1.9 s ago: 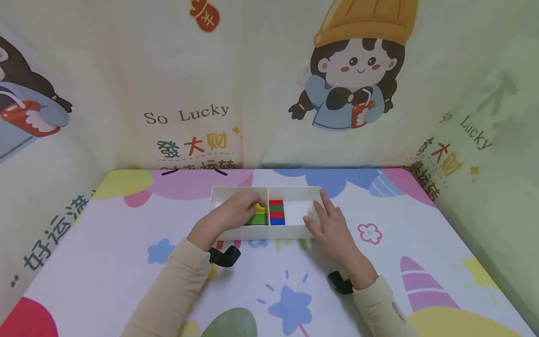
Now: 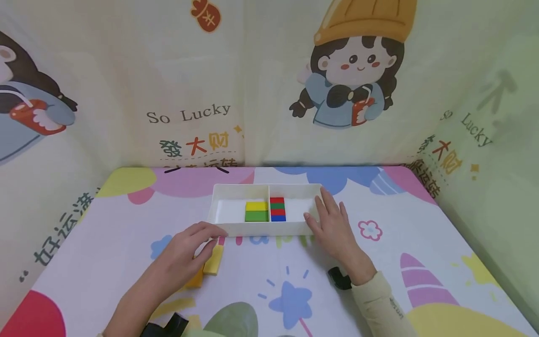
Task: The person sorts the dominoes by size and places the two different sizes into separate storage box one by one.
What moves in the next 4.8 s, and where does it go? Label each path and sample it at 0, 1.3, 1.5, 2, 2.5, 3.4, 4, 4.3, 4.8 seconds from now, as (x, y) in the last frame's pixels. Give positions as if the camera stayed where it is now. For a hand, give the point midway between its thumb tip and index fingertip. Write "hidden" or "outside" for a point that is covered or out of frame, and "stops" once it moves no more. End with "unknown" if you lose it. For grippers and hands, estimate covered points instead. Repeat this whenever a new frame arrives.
pale yellow domino: (213, 260) (211, 259) (210, 259) (210, 259) (222, 258) (223, 257) (225, 256) (226, 254) (227, 243)
left hand: (219, 244) (215, 267) (216, 266) (219, 265) (222, 260) (225, 264) (226, 262) (227, 261) (230, 250)

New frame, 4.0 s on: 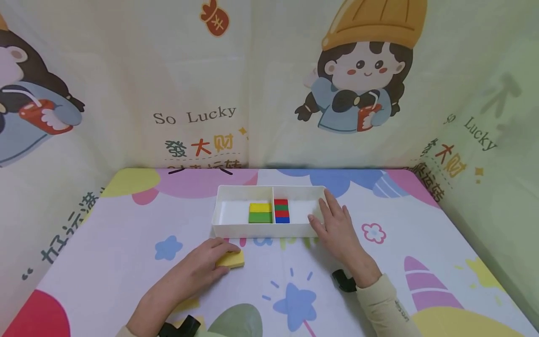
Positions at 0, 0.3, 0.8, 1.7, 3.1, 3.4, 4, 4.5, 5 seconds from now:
pale yellow domino: (232, 259) (233, 258) (234, 248) (241, 220) stops
left hand: (232, 264) (232, 263) (236, 253) (240, 224) (241, 218) (242, 220) (249, 218) (244, 219) (231, 233)

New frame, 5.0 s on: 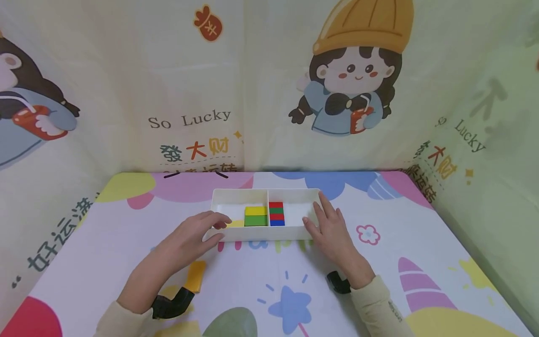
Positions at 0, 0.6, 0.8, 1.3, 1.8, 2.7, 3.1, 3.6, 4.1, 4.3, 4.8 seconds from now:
orange domino: (195, 276) (195, 276) (195, 276) (197, 278) (206, 266) (206, 267) (207, 266) (210, 261) (212, 256) (215, 255) (223, 251)
left hand: (225, 235) (214, 257) (213, 264) (211, 270) (215, 269) (209, 272) (210, 270) (214, 265) (215, 261) (218, 260) (228, 257)

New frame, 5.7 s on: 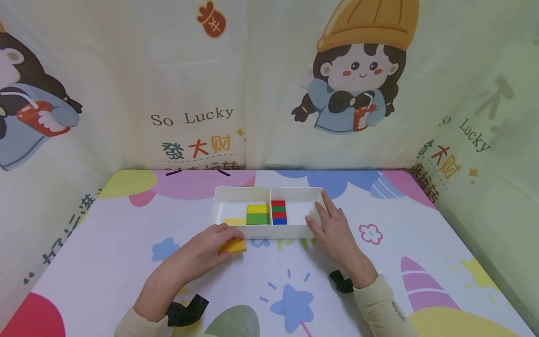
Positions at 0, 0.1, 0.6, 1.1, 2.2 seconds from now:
orange domino: (232, 246) (233, 245) (238, 234) (241, 213) (240, 218)
left hand: (236, 251) (237, 250) (243, 240) (244, 216) (244, 215)

